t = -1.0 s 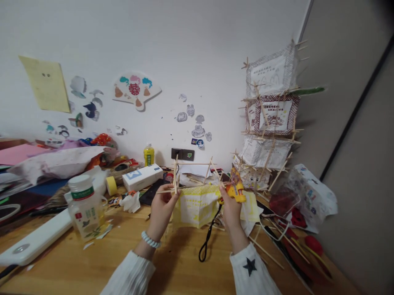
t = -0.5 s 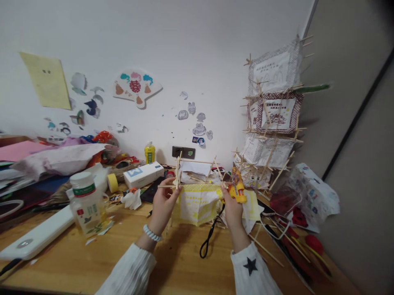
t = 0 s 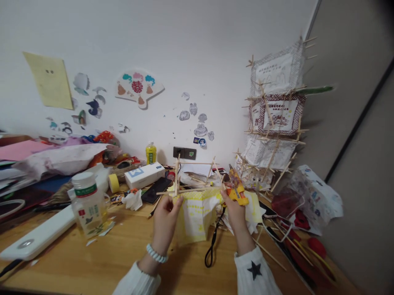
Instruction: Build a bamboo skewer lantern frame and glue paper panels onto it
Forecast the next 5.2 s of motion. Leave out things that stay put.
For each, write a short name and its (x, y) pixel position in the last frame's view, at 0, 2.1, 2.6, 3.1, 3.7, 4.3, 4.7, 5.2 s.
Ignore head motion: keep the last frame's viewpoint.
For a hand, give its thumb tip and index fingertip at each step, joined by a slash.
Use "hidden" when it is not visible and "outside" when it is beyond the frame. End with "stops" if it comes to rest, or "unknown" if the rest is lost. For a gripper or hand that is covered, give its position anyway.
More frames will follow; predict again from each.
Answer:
bamboo skewer lantern frame: (194, 182) (190, 189) (201, 188) (189, 186) (176, 185) stops
yellow-bordered paper panel: (197, 215) hidden hidden hidden (205, 217) (189, 209) stops
yellow hot glue gun: hidden hidden hidden hidden (252, 204) (232, 189) (230, 184) (226, 179)
left hand: (183, 196)/(176, 208) (209, 174)/(206, 182) (182, 164)/(183, 170) (168, 175)/(172, 170) (181, 227)/(177, 212) (167, 188)/(161, 199) (167, 185)/(164, 194) (170, 184)/(166, 195)

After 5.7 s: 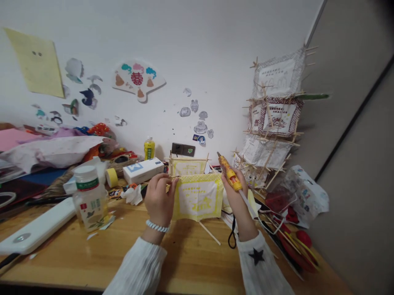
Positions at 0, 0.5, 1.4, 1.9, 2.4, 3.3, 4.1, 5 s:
yellow-bordered paper panel: (198, 197) (197, 198) (188, 202) (189, 206) (185, 237) (183, 243) stops
yellow hot glue gun: (230, 175) (228, 174) (251, 191) (257, 209) (230, 220) (195, 207) (205, 206) (213, 207)
left hand: (177, 179)/(173, 185) (176, 177)/(173, 184) (175, 178)/(173, 181) (180, 194)/(178, 196) (166, 202)/(164, 205) (173, 207)/(172, 202) stops
right hand: (224, 176)/(226, 170) (224, 175)/(226, 170) (239, 185)/(244, 183) (240, 200)/(244, 199) (216, 219)/(217, 215) (187, 208)/(190, 206) (197, 207)/(201, 211) (205, 207)/(207, 205)

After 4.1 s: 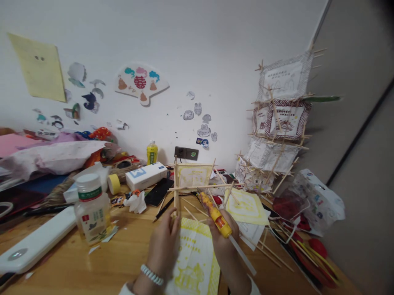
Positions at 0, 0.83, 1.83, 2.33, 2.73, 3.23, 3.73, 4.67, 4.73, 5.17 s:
yellow hot glue gun: (215, 216) (226, 217) (240, 218) (242, 218) (239, 218) (221, 218) (216, 222) (206, 222) (203, 221) (195, 221)
right hand: (208, 217)/(211, 220) (216, 216)/(217, 214) (229, 214)/(229, 213) (232, 214)/(233, 216) (227, 216)/(227, 223) (212, 219)/(214, 216) (206, 220)/(208, 219) (199, 222)/(201, 221) (196, 222)/(199, 222) (186, 222)/(193, 225)

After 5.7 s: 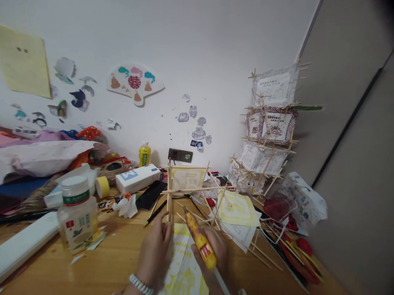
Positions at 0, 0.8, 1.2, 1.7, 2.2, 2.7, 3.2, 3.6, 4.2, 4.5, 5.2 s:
yellow-bordered paper panel: (185, 262) (185, 262) (185, 262) (202, 264) (209, 239) (207, 217) (204, 214) (202, 214) stops
yellow hot glue gun: (223, 224) (254, 224) (264, 239) (268, 247) stops
left hand: (171, 223)/(169, 214) (175, 223)/(173, 227) (183, 230)/(179, 234) (185, 223)/(181, 229) (184, 219)/(179, 224) (180, 203)/(175, 212) (179, 199)/(175, 209) (177, 199)/(173, 209) (176, 197)/(172, 208) (176, 193)/(164, 192) (185, 191)/(168, 191)

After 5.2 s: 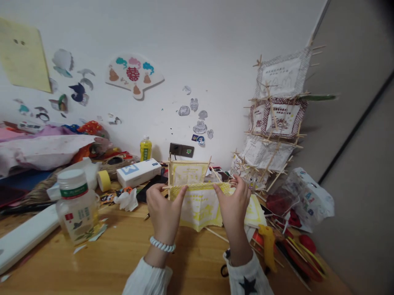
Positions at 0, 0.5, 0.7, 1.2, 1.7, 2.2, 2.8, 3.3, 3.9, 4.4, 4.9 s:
yellow-bordered paper panel: (199, 206) (201, 206) (200, 206) (202, 206) (196, 206) (195, 204) (192, 208) (190, 199) (192, 198) (193, 200) (193, 201)
left hand: (184, 186)/(167, 186) (192, 183)/(166, 173) (190, 183)/(167, 173) (199, 182)/(172, 167) (179, 207)/(167, 206) (179, 221)/(173, 220) (174, 225)/(172, 222) (172, 216)/(171, 215) (171, 214)/(168, 214) (172, 219)/(173, 220) (174, 220)/(171, 223)
right hand: (218, 181)/(233, 176) (212, 182)/(233, 176) (225, 180)/(232, 178) (222, 183)/(229, 180) (228, 200)/(236, 193) (217, 215)/(218, 215) (209, 225)/(210, 221) (209, 216)/(208, 210) (211, 214)/(213, 215) (215, 217)/(214, 220) (211, 216)/(212, 217)

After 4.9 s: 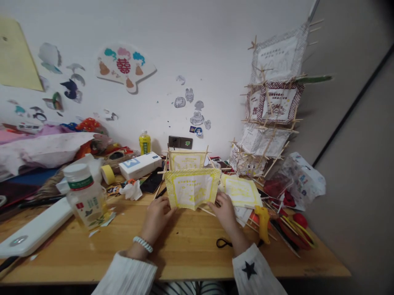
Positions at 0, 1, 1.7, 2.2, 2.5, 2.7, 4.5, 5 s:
bamboo skewer lantern frame: (190, 175) (191, 174) (192, 174) (192, 174) (192, 174) (192, 174) (197, 208) (188, 189)
yellow-bordered paper panel: (192, 188) (193, 186) (194, 186) (194, 187) (195, 186) (194, 187) (200, 230) (194, 207)
right hand: (210, 201)/(211, 202) (212, 199)/(211, 197) (212, 200)/(211, 191) (208, 200)/(211, 190) (209, 200)/(210, 189) (206, 199)/(211, 192) (234, 232)/(235, 224) unknown

